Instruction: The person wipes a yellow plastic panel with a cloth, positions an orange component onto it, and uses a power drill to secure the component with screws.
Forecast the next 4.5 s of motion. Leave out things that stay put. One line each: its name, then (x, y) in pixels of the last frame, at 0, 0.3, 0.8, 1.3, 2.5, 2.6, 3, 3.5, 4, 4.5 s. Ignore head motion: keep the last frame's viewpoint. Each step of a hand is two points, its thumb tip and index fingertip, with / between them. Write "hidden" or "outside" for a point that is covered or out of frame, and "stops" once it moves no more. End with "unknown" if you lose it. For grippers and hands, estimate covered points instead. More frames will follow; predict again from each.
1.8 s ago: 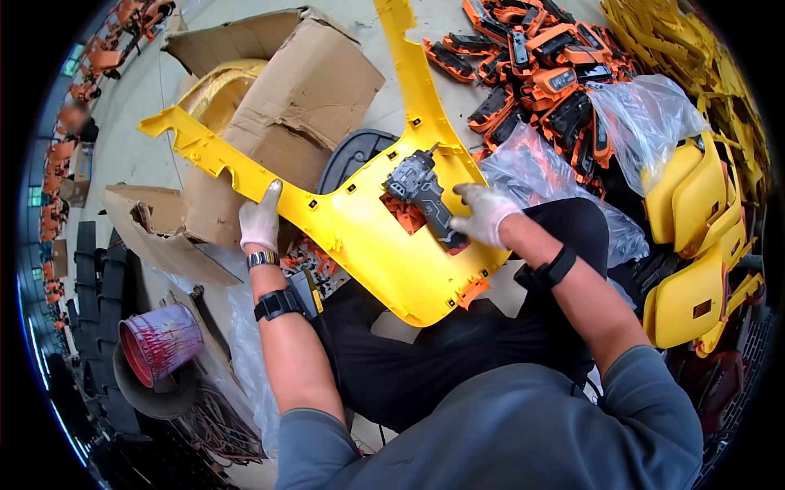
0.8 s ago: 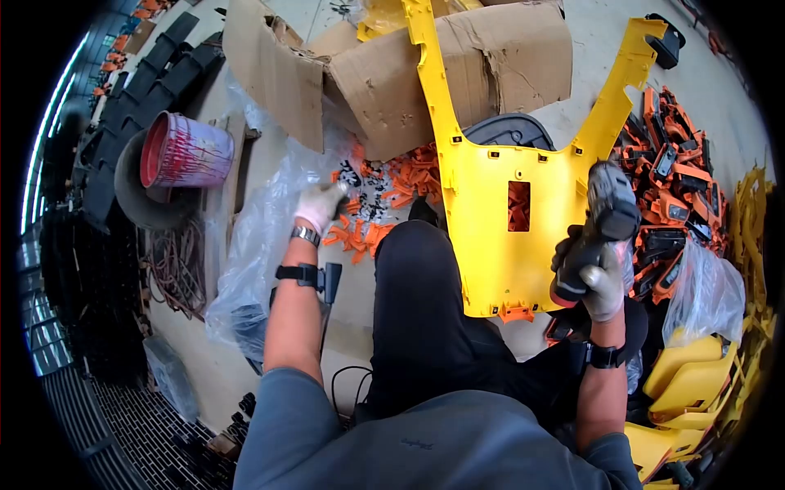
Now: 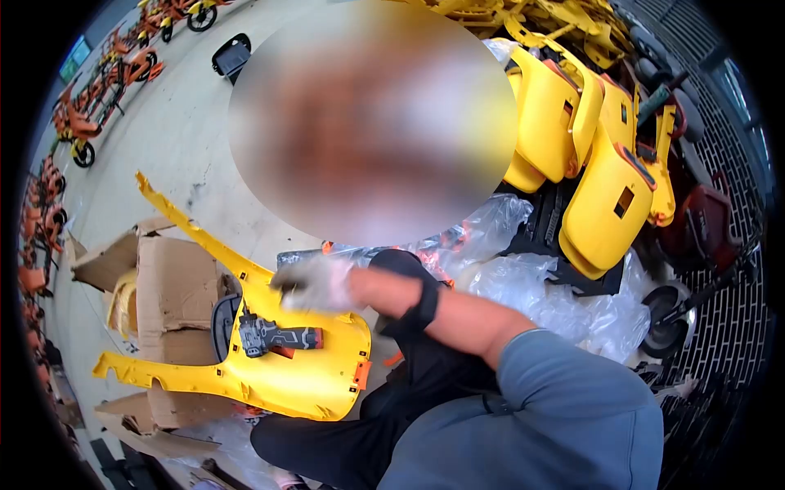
orange and black light component: hidden hidden hidden (414, 188) (295, 401) (293, 399) (286, 378) (301, 370) (271, 394) (317, 398)
left hand: (270, 448)/(270, 447) (270, 440)/(270, 441) (304, 468)/(306, 471) (307, 471)/(305, 473) (269, 459)/(253, 433) (265, 465)/(249, 435) (281, 467)/(251, 431) (274, 391)/(268, 372) (273, 425)/(253, 410) (300, 438)/(279, 420)
right hand: (294, 298)/(287, 274) (434, 195)/(438, 189) (433, 175)/(440, 174) (436, 198)/(433, 196) (308, 347)/(292, 309) (314, 352)/(306, 322) (288, 356)/(270, 338) (256, 359)/(244, 330) (318, 417)/(272, 378) (353, 380)/(296, 380)

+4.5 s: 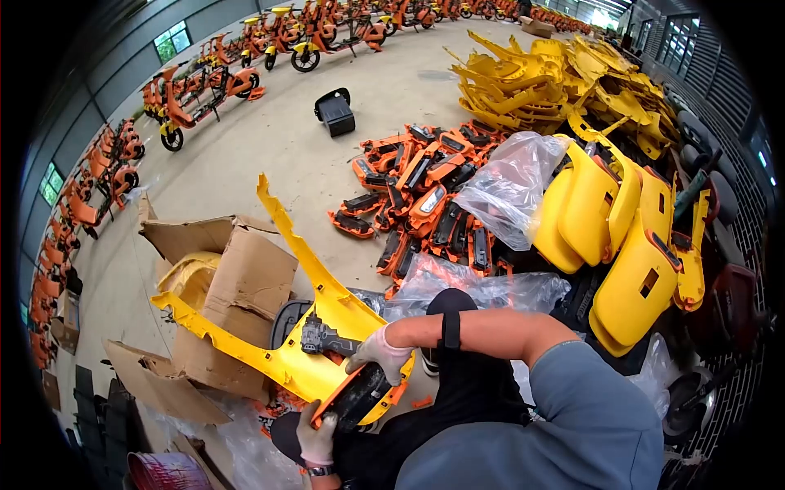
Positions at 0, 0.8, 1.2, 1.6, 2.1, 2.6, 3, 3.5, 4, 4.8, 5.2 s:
yellow plastic panel: (313, 361) (313, 361) (289, 340) (321, 308) (338, 301) (338, 299) (326, 294) (296, 315) (252, 307) (252, 281) (273, 272)
gray cordless drill: (328, 339) (321, 339) (355, 324) (376, 260) (370, 258) (368, 261) (364, 274) (350, 278) (301, 254) stops
orange and black light component: (356, 396) (241, 382) (280, 323) (296, 321) (290, 324) (293, 321) (291, 317) (289, 319) (289, 319) (257, 310) (260, 313)
left hand: (331, 418)/(315, 402) (234, 416)/(237, 408) (253, 342)/(250, 341) (271, 328)/(268, 329) (267, 330)/(263, 331) (269, 326)/(262, 329) (262, 323)/(254, 325) (255, 355)/(263, 363) (223, 361)/(239, 364) (263, 328)/(233, 313) (259, 327)/(235, 305)
right hand: (397, 378)/(348, 369) (345, 357)/(341, 332) (373, 336)/(356, 313) (380, 264)/(369, 263) (373, 256)/(364, 257) (367, 266)/(362, 262) (356, 279)/(359, 275) (342, 282)/(346, 278) (299, 269)/(300, 259) stops

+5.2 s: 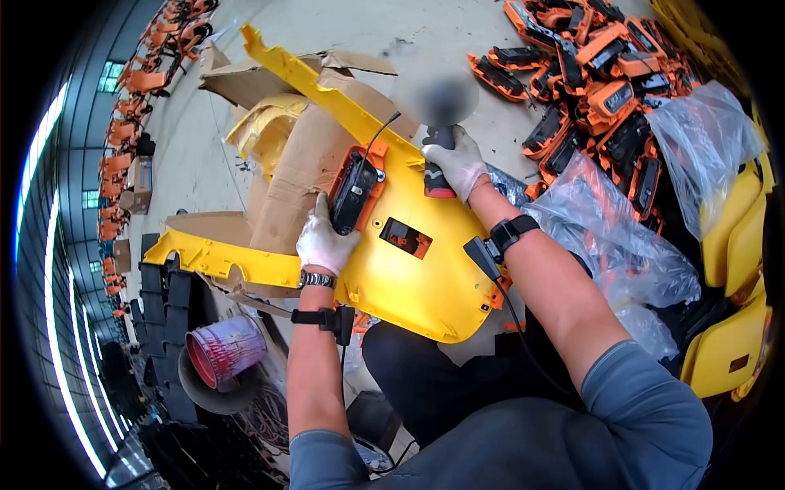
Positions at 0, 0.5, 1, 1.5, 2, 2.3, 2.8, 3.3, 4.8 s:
yellow plastic panel: (399, 235) (398, 234) (395, 235) (396, 234) (399, 232) (399, 234) (408, 234) (407, 237) (418, 251)
gray cordless drill: (442, 132) (441, 134) (436, 137) (430, 146) (424, 144) (426, 143) (421, 145) (417, 143) (420, 149)
orange and black light component: (356, 190) (351, 192) (347, 192) (354, 190) (357, 183) (357, 186) (356, 188) (348, 201) (354, 230)
left hand: (352, 231)/(318, 194) (352, 232)/(321, 192) (347, 227)/(317, 194) (345, 226)/(318, 193) (350, 219)/(322, 186) (348, 222)/(323, 190) (353, 225)/(328, 199) (350, 236)/(332, 204) (364, 267)/(357, 256)
right hand: (426, 148)/(432, 136) (425, 149)/(434, 137) (422, 158)/(434, 136) (432, 175)/(438, 139) (436, 174)/(438, 133) (435, 177)/(440, 136) (436, 178)/(439, 136) (438, 175)/(437, 133) (448, 188)/(442, 153)

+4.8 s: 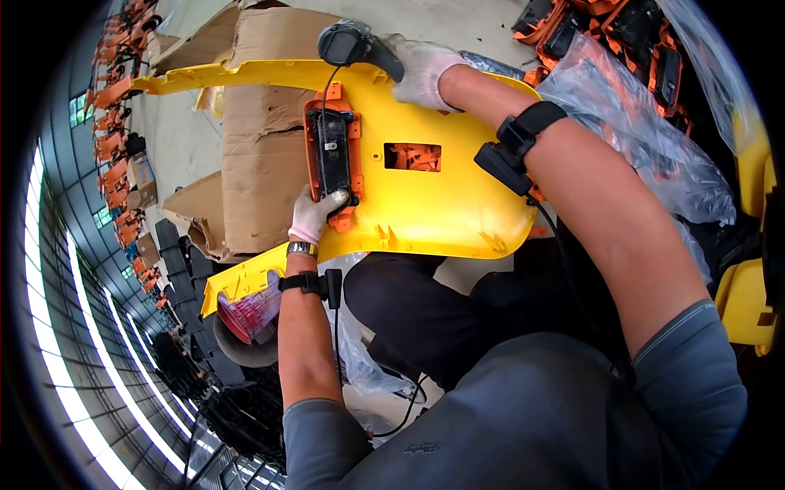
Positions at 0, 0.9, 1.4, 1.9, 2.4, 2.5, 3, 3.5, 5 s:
yellow plastic panel: (401, 162) (347, 195) (458, 221) (465, 218) (457, 220) (456, 221) (454, 226) (459, 219) (460, 211)
gray cordless drill: (362, 49) (360, 55) (512, 114) (497, 112) (476, 118) (472, 119) (460, 121) (469, 73) (434, 200)
orange and black light component: (334, 153) (272, 183) (398, 181) (405, 173) (399, 181) (396, 184) (395, 186) (393, 181) (389, 195)
left hand: (342, 193)/(335, 182) (286, 240)/(271, 219) (393, 234)/(384, 214) (409, 205)/(378, 174) (408, 199)/(380, 174) (407, 201)/(380, 178) (406, 205)/(384, 193) (414, 201)/(372, 176) (375, 197)/(375, 193)
right hand: (406, 85)/(394, 47) (373, 106)/(374, 48) (516, 167)/(517, 119) (500, 156)/(506, 103) (490, 174)/(495, 108) (487, 175)/(491, 112) (478, 170)/(479, 115) (479, 121)/(468, 83) (428, 251)/(428, 214)

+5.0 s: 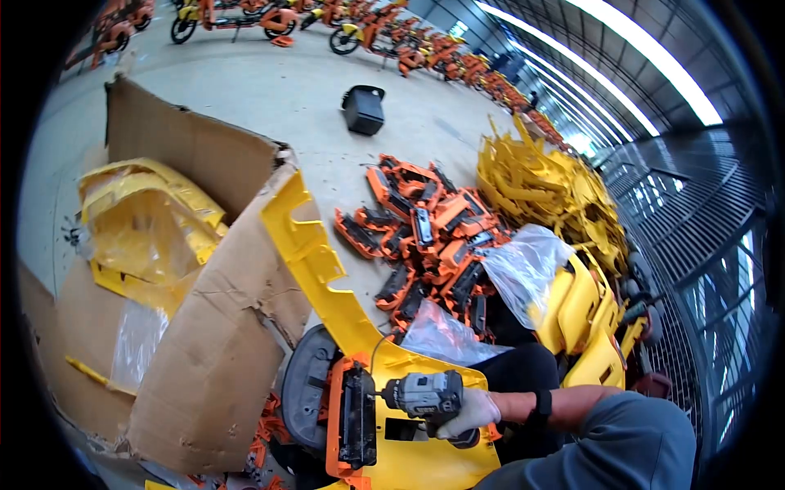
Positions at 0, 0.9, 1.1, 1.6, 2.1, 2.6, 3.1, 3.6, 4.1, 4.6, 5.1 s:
gray cordless drill: (429, 398) (510, 413) (505, 418) (543, 423) (535, 426) (504, 443) (463, 418) (450, 405) (443, 386) (430, 380) (443, 375)
orange and black light component: (352, 419) (352, 419) (352, 419) (352, 419) (352, 419) (352, 419) (352, 419) (352, 419) (354, 395) (359, 410) (345, 407)
left hand: (234, 437)/(232, 434) (279, 471)/(262, 461) outside (510, 445)/(495, 432) (513, 441)/(492, 431) (490, 441)/(473, 433) (425, 411)/(411, 405) (414, 398)/(397, 385) (377, 416)/(335, 377) (373, 374)/(331, 361) (353, 353)/(322, 349)
right hand: (438, 436)/(415, 416) (524, 443)/(502, 429) (520, 448)/(499, 437) (551, 450)/(533, 435) (540, 452)/(522, 435) (516, 455)/(497, 442) (479, 435)/(456, 426) (460, 427)/(440, 413) (446, 411)/(429, 387) (432, 403)/(414, 380) (443, 397)/(424, 377)

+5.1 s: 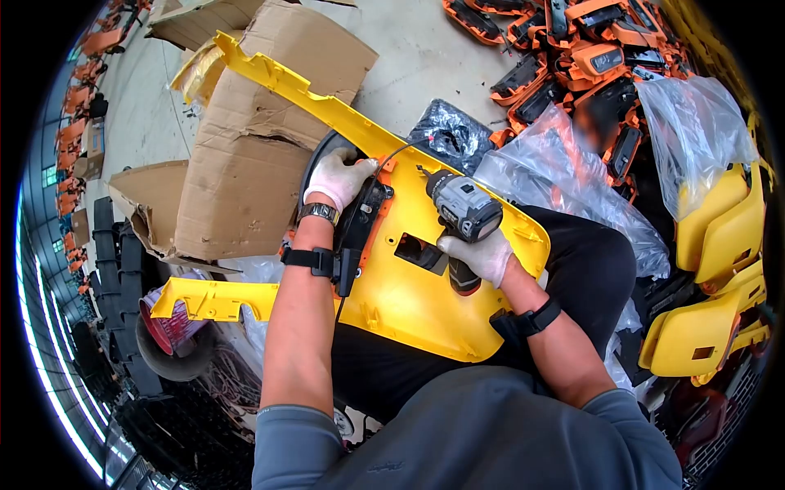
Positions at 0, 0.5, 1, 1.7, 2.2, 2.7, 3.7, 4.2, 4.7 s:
gray cordless drill: (464, 214) (466, 222) (470, 226) (466, 227) (457, 234) (445, 224) (511, 229) (622, 263) (632, 265)
orange and black light component: (361, 214) (367, 209) (362, 218) (355, 226) (351, 227) (356, 226) (355, 221) (354, 220) (399, 275)
left hand: (369, 159)/(348, 152) (359, 129)/(358, 133) (365, 160)/(364, 134) (363, 160)/(361, 141) (357, 165)/(356, 152) (358, 162)/(356, 152) (370, 153)/(366, 136) (338, 152)/(334, 143) (490, 316)/(489, 309)
right hand: (441, 243)/(444, 206) (444, 254)/(443, 209) (447, 259)/(446, 222) (442, 259)/(439, 226) (437, 267)/(431, 227) (423, 257)/(422, 220) (485, 265)/(486, 226) (606, 278)/(590, 237) (629, 279)/(601, 238)

